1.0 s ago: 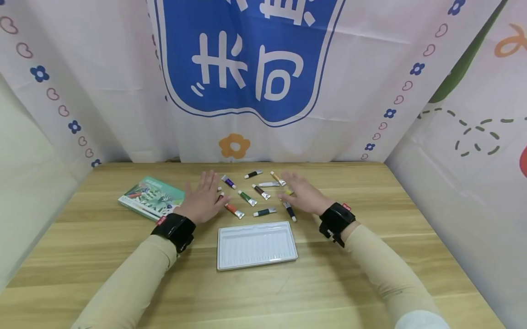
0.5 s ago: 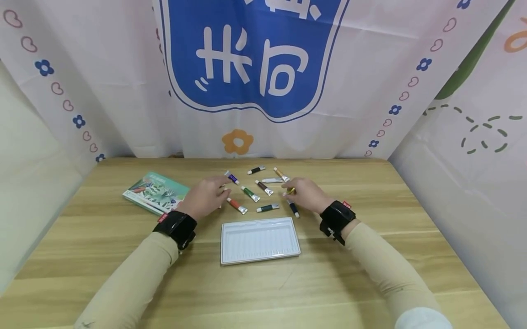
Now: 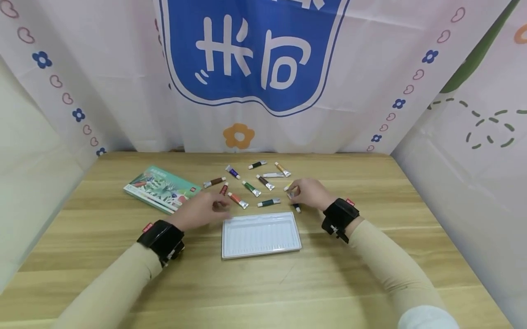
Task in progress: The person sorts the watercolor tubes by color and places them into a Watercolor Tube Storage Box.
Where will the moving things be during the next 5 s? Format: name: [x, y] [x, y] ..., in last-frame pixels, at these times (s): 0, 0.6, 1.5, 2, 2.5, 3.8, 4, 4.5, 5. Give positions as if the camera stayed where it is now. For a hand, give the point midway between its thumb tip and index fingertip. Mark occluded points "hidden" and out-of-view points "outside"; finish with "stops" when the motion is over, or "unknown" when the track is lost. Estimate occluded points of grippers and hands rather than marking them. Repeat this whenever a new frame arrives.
dark blue paint tube: [294, 201] [294, 203] [285, 199] [257, 219] [235, 233] [231, 236] stops
left hand: [225, 211] [226, 236] stops
right hand: [282, 197] [280, 199] [274, 195] [247, 214] [227, 223] [222, 234] [223, 235] [224, 237] [228, 233]

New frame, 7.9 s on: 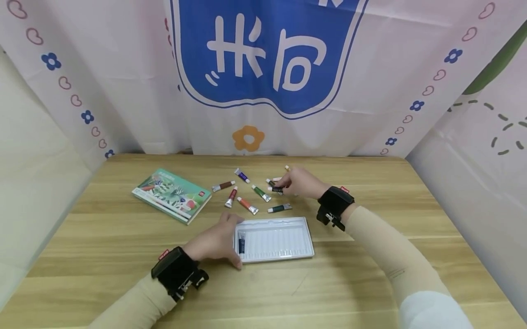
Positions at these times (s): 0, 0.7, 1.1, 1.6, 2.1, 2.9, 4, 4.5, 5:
black paint tube: [277, 189] [266, 215] [257, 237] [251, 243] stops
right hand: [272, 190] [262, 211] [250, 228] [242, 234] [236, 235] [239, 246] [242, 242] [254, 226] [272, 210]

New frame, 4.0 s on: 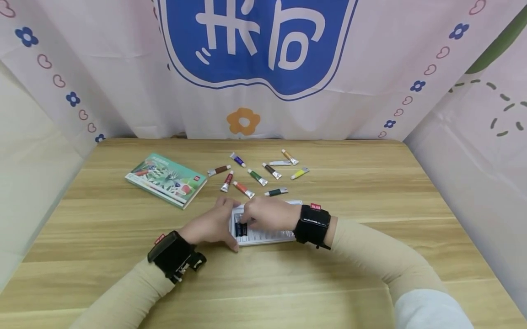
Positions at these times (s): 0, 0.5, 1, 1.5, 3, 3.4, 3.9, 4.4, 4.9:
dark green paint tube: [276, 192] [275, 192] [274, 192] [274, 192] [260, 210] [253, 227] stops
right hand: [239, 226] [250, 210] [268, 193] [269, 192] [259, 207] [248, 217] [243, 214] [240, 220] [241, 228]

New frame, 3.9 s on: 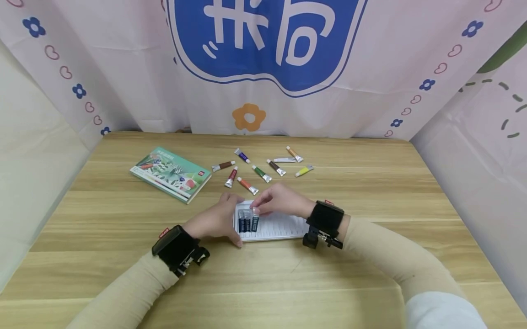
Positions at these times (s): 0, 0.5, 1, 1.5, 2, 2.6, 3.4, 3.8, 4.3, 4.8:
light green paint tube: [261, 173] [261, 173] [261, 173] [261, 173] [261, 173] [261, 173] [258, 170] [263, 178] [271, 183] [261, 214]
right hand: [247, 210] [244, 216] [245, 224] [245, 228] [250, 221] [256, 195] [249, 174] [256, 180] [264, 185] [255, 205]

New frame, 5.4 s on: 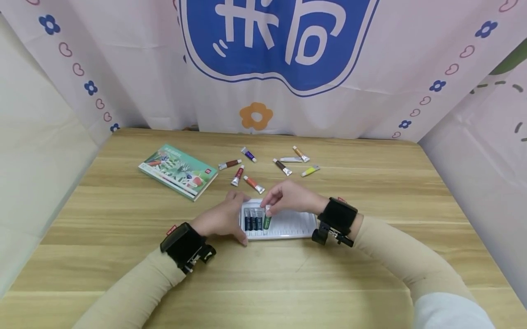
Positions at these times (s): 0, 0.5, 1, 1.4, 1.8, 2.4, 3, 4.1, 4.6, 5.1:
right hand: [258, 210] [254, 214] [255, 221] [255, 221] [255, 223] [261, 205] [274, 172] [275, 167] [278, 172] [278, 178]

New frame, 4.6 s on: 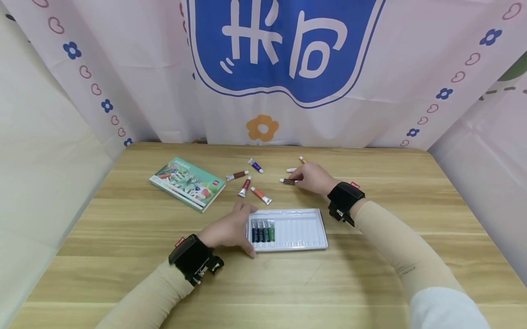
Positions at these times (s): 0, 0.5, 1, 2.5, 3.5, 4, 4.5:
dark brown paint tube: [289, 181] [286, 186] [282, 201] [281, 232] stops
right hand: [285, 182] [285, 188] [282, 201] [270, 220] [269, 232] [268, 234] [271, 226]

